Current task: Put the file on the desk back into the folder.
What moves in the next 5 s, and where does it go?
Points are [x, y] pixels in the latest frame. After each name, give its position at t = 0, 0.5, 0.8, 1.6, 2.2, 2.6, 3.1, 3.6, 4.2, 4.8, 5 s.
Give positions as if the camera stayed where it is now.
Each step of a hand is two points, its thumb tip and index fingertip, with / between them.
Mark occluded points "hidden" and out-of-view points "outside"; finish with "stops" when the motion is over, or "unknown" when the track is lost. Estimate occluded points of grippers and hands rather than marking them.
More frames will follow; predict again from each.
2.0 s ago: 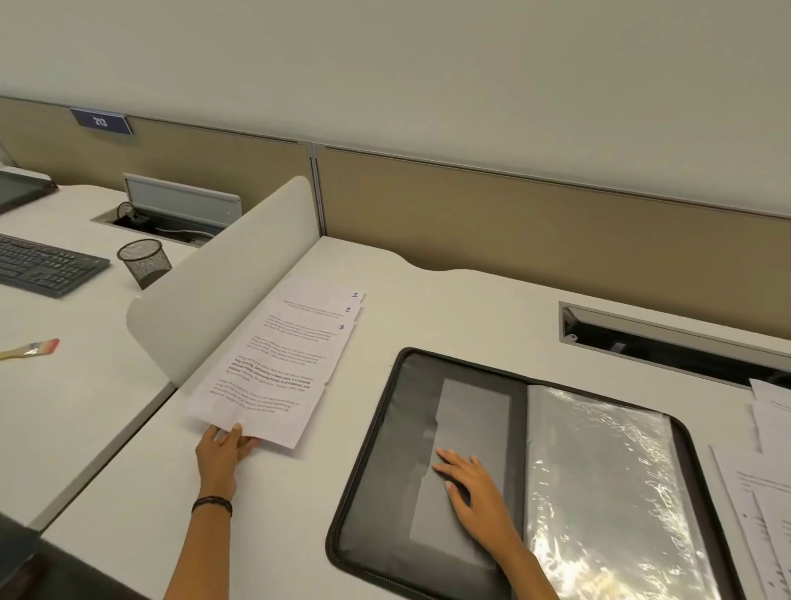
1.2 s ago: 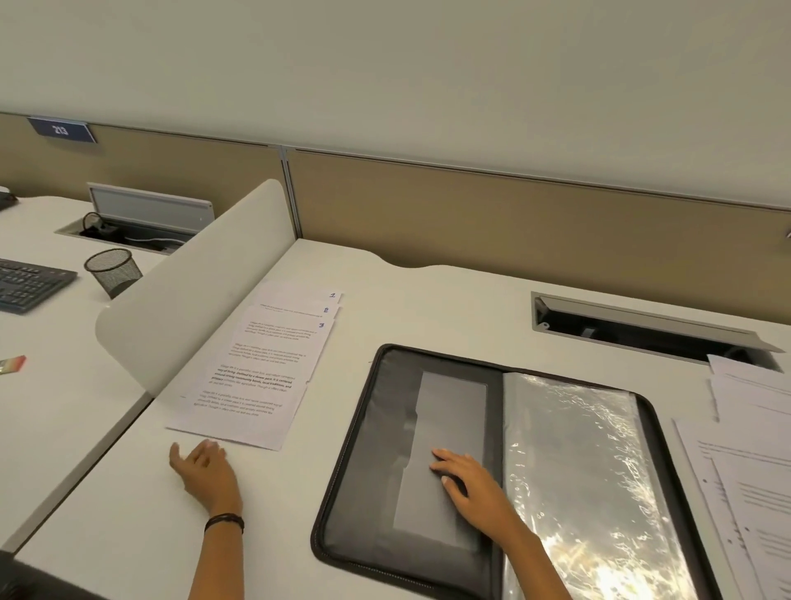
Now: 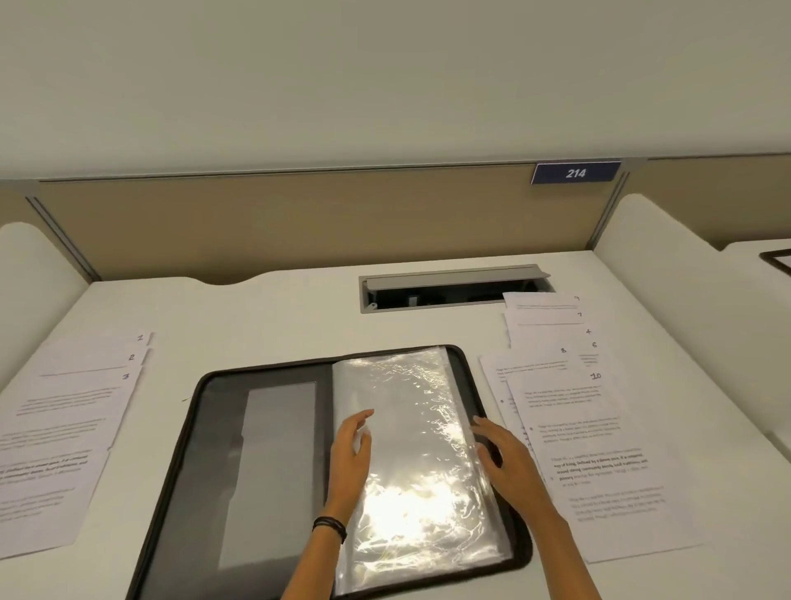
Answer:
printed sheet numbered 4: [552, 335] [552, 335] [552, 335] [552, 335] [554, 332] [569, 321] [601, 303] [616, 266] [591, 306] [483, 370] [460, 373]
left hand: [365, 431]/[373, 412] [437, 420]/[446, 402] [477, 404]/[487, 388] [516, 346]/[506, 330] [521, 325]/[519, 327] [534, 305]/[531, 305] [565, 262]/[566, 262] [576, 222]/[584, 221] [527, 246]/[535, 246] [420, 296]/[423, 298] [389, 330]/[389, 321]
right hand: [473, 448]/[465, 425] [532, 431]/[525, 415] [561, 430]/[553, 411] [576, 412]/[565, 396] [581, 408]/[566, 394] [587, 412]/[575, 393] [599, 416]/[583, 397] [595, 416]/[580, 395] [589, 364]/[601, 340] [543, 359]/[540, 352] [517, 360]/[516, 350]

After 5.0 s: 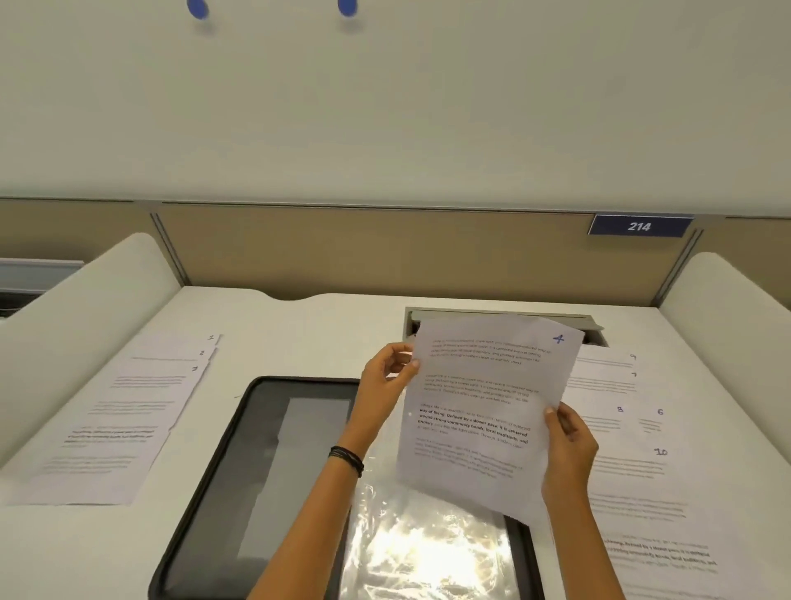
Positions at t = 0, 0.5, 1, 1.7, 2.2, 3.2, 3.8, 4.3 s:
printed sheet numbered 4: [484, 412] [446, 385] [373, 397] [160, 421] [117, 451] [115, 453] [119, 438] [119, 438]
left hand: [419, 359]/[420, 350] [339, 419]/[342, 410] [290, 439]/[293, 427] [89, 495]/[94, 485] [34, 529]/[40, 525] [24, 519]/outside [132, 454]/[141, 439] [310, 446]/[317, 430]
right hand: [547, 409]/[547, 398] [487, 417]/[489, 404] [411, 421]/[418, 403] [295, 470]/[280, 462] [296, 488]/[277, 481] [288, 487]/[275, 478] [339, 469]/[330, 458] [442, 476]/[428, 455]

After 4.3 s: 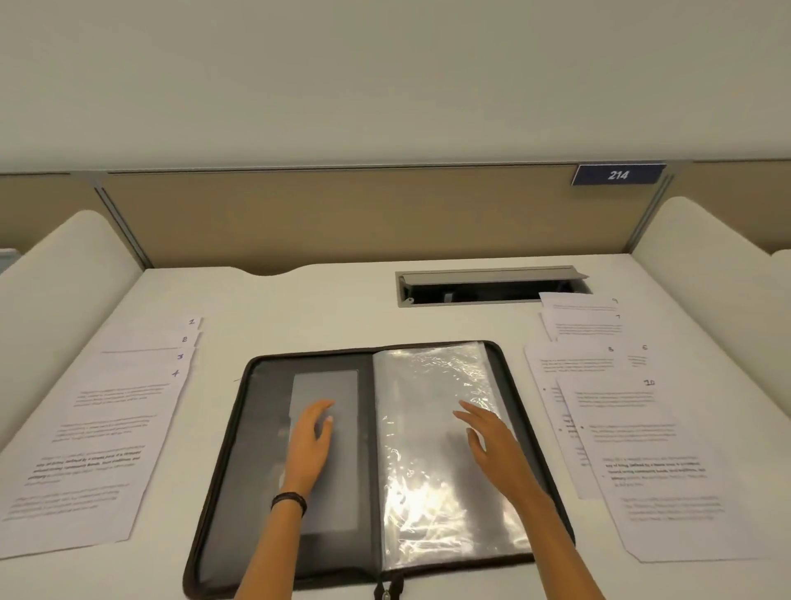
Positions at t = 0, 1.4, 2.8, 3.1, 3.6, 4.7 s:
printed sheet numbered 8: [575, 362] [575, 362] [575, 362] [575, 362] [575, 362] [591, 384]
left hand: [329, 419]/[333, 403] [428, 423]/[420, 403] [522, 408]/[518, 388] [555, 401]/[537, 377] [547, 378]/[526, 360] [574, 400]/[577, 387]
right hand: [467, 430]/[450, 412] [584, 432]/[578, 408] [592, 438]/[585, 424] [596, 434]/[587, 421] [594, 393]/[582, 373] [652, 380]/[651, 361]

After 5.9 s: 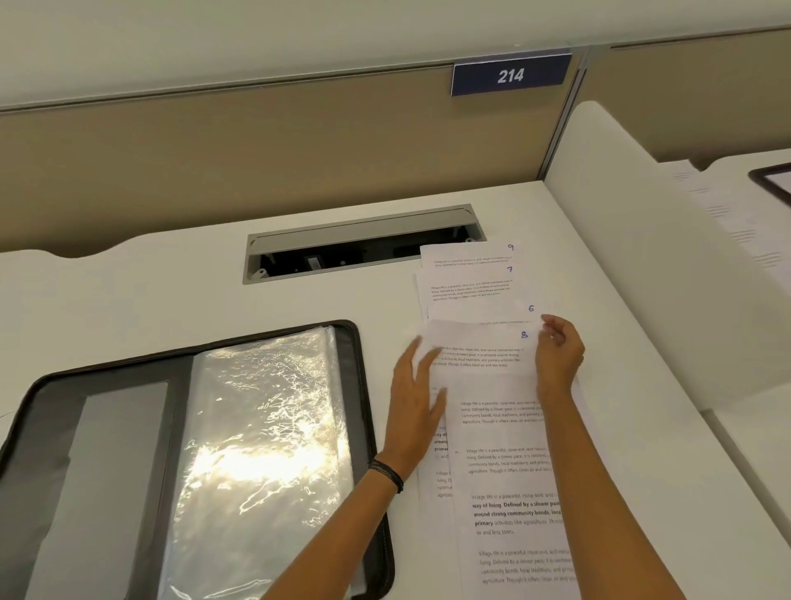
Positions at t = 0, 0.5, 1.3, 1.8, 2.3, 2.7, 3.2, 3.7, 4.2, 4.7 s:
printed sheet numbered 5: hidden hidden hidden hidden [533, 309] [533, 309] [529, 327] [532, 318] [530, 272] [450, 229]
printed sheet numbered 6: [497, 313] [497, 313] [497, 313] [497, 313] [476, 318] [473, 324] [448, 324] [453, 318] [457, 309] [457, 309]
printed sheet numbered 8: [482, 354] [476, 356] [475, 356] [485, 362] [476, 365] [469, 370] [455, 369] [460, 360] stops
left hand: [449, 386]/[445, 356] [570, 478]/[558, 503] [427, 366]/[414, 337] [416, 379]/[431, 370] [421, 374]/[423, 352] [423, 360]/[424, 345] [411, 362]/[413, 344] [409, 361]/[396, 328] [420, 362]/[416, 335] [383, 340]/[382, 313]
right hand: [544, 337]/[542, 318] [552, 346]/[546, 320] [541, 363]/[529, 339] [550, 347]/[554, 329] [529, 333]/[526, 328] [535, 347]/[523, 334] [527, 338]/[550, 316] [555, 301]/[553, 302] [582, 223]/[578, 219] [533, 193]/[535, 187]

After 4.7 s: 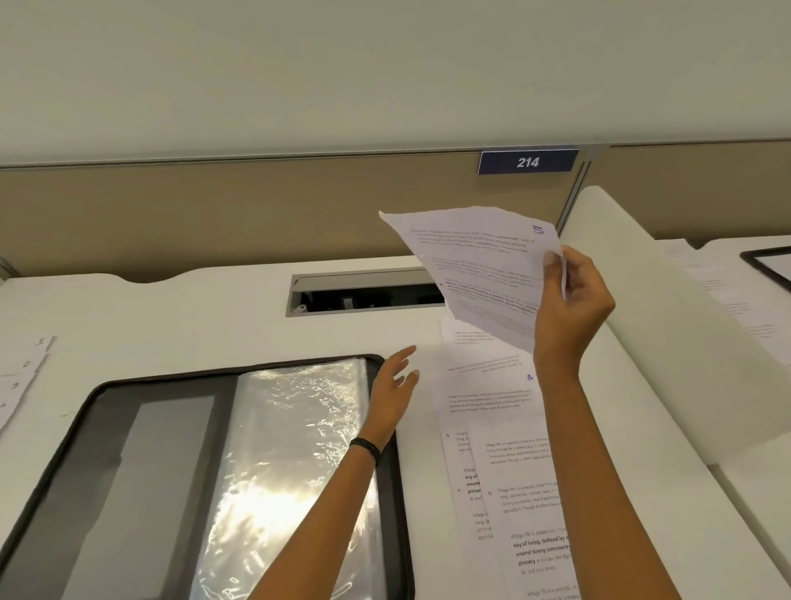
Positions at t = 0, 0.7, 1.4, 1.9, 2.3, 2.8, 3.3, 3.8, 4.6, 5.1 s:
printed sheet numbered 5: [486, 275] [395, 304] [221, 351] [30, 435] outside outside outside outside stops
left hand: [414, 370]/[414, 346] [334, 399]/[315, 371] [117, 466]/[111, 449] outside outside outside outside outside [273, 477]/[282, 453] [372, 425]/[384, 409]
right hand: [551, 252]/[552, 247] [475, 296]/[473, 287] [278, 349]/[287, 332] [197, 463]/[199, 447] [201, 474]/[200, 453] [206, 475]/[204, 452] [225, 479]/[209, 446] [263, 494]/[244, 458] [352, 470]/[330, 460] [458, 447]/[439, 432]

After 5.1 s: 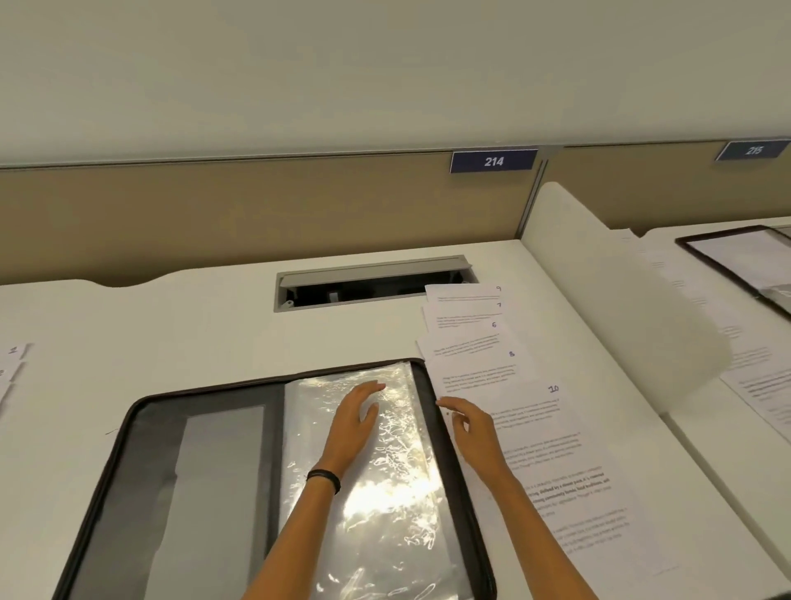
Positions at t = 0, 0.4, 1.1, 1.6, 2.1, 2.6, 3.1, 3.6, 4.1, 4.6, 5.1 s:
printed sheet numbered 6: [462, 339] [462, 339] [462, 339] [472, 331] [481, 314] [440, 298] [363, 320] [297, 345] [261, 331] [218, 347] [153, 385]
left hand: [373, 401]/[383, 386] [417, 375]/[423, 360] [443, 360]/[440, 348] [451, 336]/[452, 330] [465, 324]/[454, 289] [425, 287]/[409, 248] [291, 296]/[274, 254] [189, 324]/[148, 280] [141, 403]/[135, 378] [116, 439]/[116, 427] [55, 470]/[50, 461]
right hand: [452, 414]/[435, 402] [491, 417]/[483, 396] [494, 430]/[482, 404] [497, 427]/[489, 400] [513, 423]/[507, 400] [503, 419]/[502, 397] [426, 377]/[433, 350] [344, 387]/[341, 374] [292, 385]/[288, 372] [235, 394]/[237, 379] [174, 412]/[168, 406]

